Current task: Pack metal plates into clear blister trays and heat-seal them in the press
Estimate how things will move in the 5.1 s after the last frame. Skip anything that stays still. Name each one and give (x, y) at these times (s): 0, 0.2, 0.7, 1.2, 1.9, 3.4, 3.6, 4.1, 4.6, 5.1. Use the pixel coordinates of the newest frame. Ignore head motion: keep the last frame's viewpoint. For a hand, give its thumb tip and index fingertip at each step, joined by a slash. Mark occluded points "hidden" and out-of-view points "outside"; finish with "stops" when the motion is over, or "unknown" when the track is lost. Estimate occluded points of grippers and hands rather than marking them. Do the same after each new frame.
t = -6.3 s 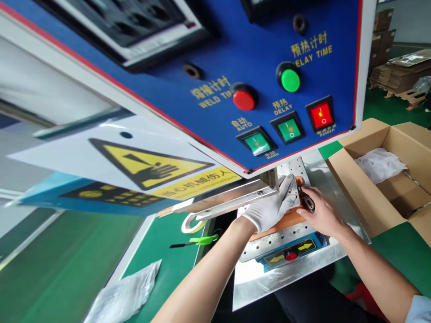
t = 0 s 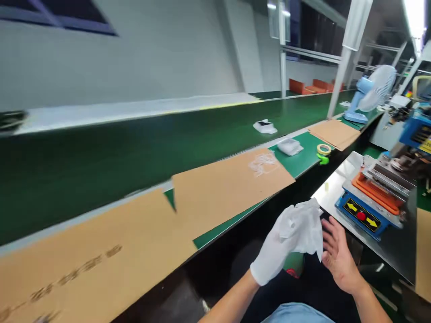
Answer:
white protective bag: (306, 228) (293, 219) (283, 215) (279, 215) (304, 206) hidden hidden hidden hidden hidden
clear plastic tray: hidden hidden hidden hidden (267, 200) (219, 191) (219, 191) (219, 191) (220, 189) (229, 188)
white gasket frame: hidden hidden hidden hidden hidden hidden hidden (239, 157) (256, 174) (260, 188)
left hand: (299, 229)/(292, 205) (288, 226)/(275, 201) (254, 208)/(268, 210) (262, 219)/(271, 205) (242, 203)/(245, 198) (161, 322)/outside outside (173, 313)/(183, 308) (220, 194)/(219, 192) (228, 192)/(230, 184)
right hand: (323, 249)/(328, 218) (293, 242)/(296, 228) (294, 230)/(298, 217) (293, 216)/(295, 203) (323, 196)/(326, 199) (251, 199)/(258, 199) (249, 175)/(255, 175) (237, 151)/(244, 155) (256, 159)/(262, 166) (265, 170)/(267, 179)

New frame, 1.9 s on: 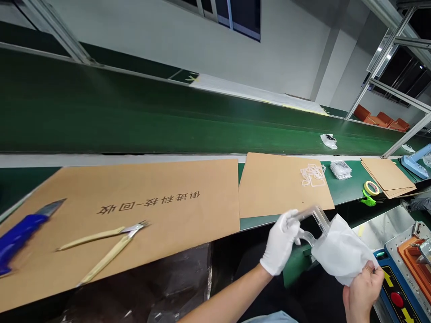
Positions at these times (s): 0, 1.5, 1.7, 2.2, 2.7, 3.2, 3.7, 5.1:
clear plastic tray: (312, 223) (277, 189) (277, 189) (277, 189) (281, 190) (287, 192) stops
white gasket frame: hidden hidden hidden (305, 170) (323, 200) (323, 217) (301, 221) (286, 190)
left hand: (299, 219)/(297, 211) (182, 273)/(173, 283) (168, 289)/(142, 306) (197, 277)/(203, 276) (284, 199)/(282, 194) (286, 197)/(290, 190) (297, 213)/(294, 219) (280, 182)/(282, 182)
right hand: (371, 255)/(369, 258) (302, 216)/(303, 216) (305, 188)/(306, 189) (307, 164)/(309, 169) (331, 187)/(329, 193) (335, 203)/(330, 209) (312, 210)/(310, 213) (294, 189)/(296, 190)

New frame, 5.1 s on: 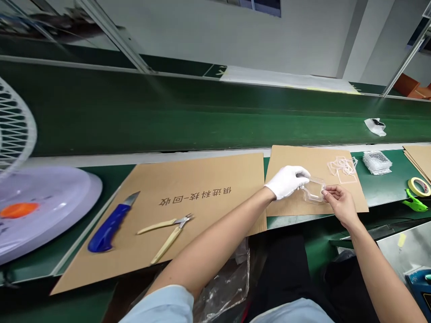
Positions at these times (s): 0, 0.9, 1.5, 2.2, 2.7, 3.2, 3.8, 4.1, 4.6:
left hand: (307, 181)/(309, 180) (307, 175)/(309, 174) (308, 175)/(310, 176) (303, 174)/(304, 175) (304, 169)/(303, 177) (302, 173)/(303, 176) (302, 175)/(305, 175) (303, 180)/(304, 174) (309, 177)/(303, 169)
right hand: (322, 190)/(324, 190) (321, 183)/(324, 183) (320, 187)/(326, 179) (318, 177)/(318, 175) (311, 175)/(312, 179) (305, 175)/(308, 179) (316, 177)/(314, 177) (318, 177)/(316, 176) (337, 190)/(335, 187)

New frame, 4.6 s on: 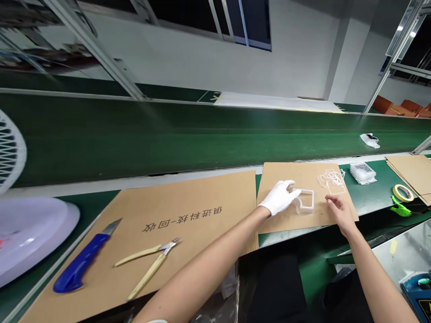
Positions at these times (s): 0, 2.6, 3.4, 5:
black metal plate with silver rim: hidden hidden (354, 298) (308, 285)
bubble wrap sleeve: hidden (372, 176) (352, 303) hidden
left hand: (300, 191)/(295, 183) (367, 176)/(366, 178) (349, 279)/(350, 275) (195, 286)/(200, 287)

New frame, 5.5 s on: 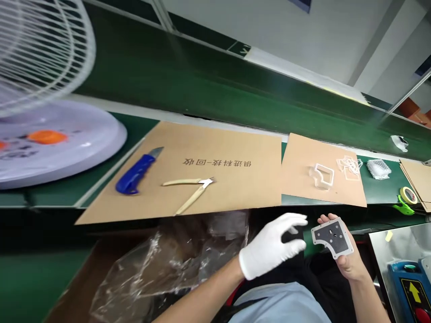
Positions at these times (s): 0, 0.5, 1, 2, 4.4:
clear plastic tray: (321, 177) (321, 177) (323, 182) (324, 180) (329, 183)
black metal plate with silver rim: (333, 237) (339, 183) (333, 171) (331, 172) (330, 182)
left hand: (301, 242)/(304, 225) (326, 188)/(328, 184) (326, 176)/(321, 176) (322, 175)/(318, 176) (358, 190)/(353, 190)
right hand: (342, 259)/(330, 215) (332, 209)/(339, 186) (320, 188)/(329, 169) (319, 189)/(329, 170) (372, 245)/(375, 233)

